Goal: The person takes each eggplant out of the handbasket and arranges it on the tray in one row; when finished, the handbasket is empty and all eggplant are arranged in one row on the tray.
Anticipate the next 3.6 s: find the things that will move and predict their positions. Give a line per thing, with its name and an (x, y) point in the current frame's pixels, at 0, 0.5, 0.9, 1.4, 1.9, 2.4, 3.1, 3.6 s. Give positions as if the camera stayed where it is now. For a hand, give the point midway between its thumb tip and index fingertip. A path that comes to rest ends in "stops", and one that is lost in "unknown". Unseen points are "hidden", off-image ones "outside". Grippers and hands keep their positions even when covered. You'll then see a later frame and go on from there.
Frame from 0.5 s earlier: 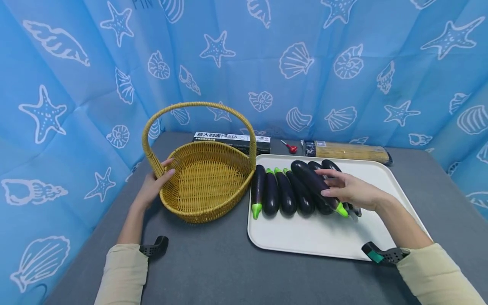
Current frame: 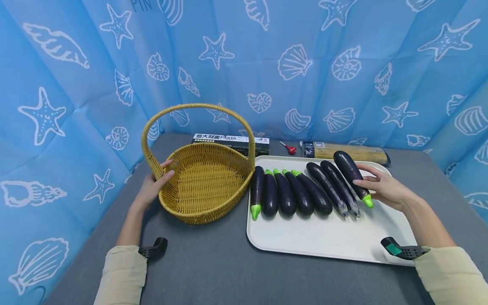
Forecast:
purple eggplant with green stem: (352, 176) (352, 181) (349, 185) (349, 188) stops
right hand: (358, 173) (358, 178) (356, 180) (356, 179) (359, 178) (355, 178) (360, 176) (369, 174)

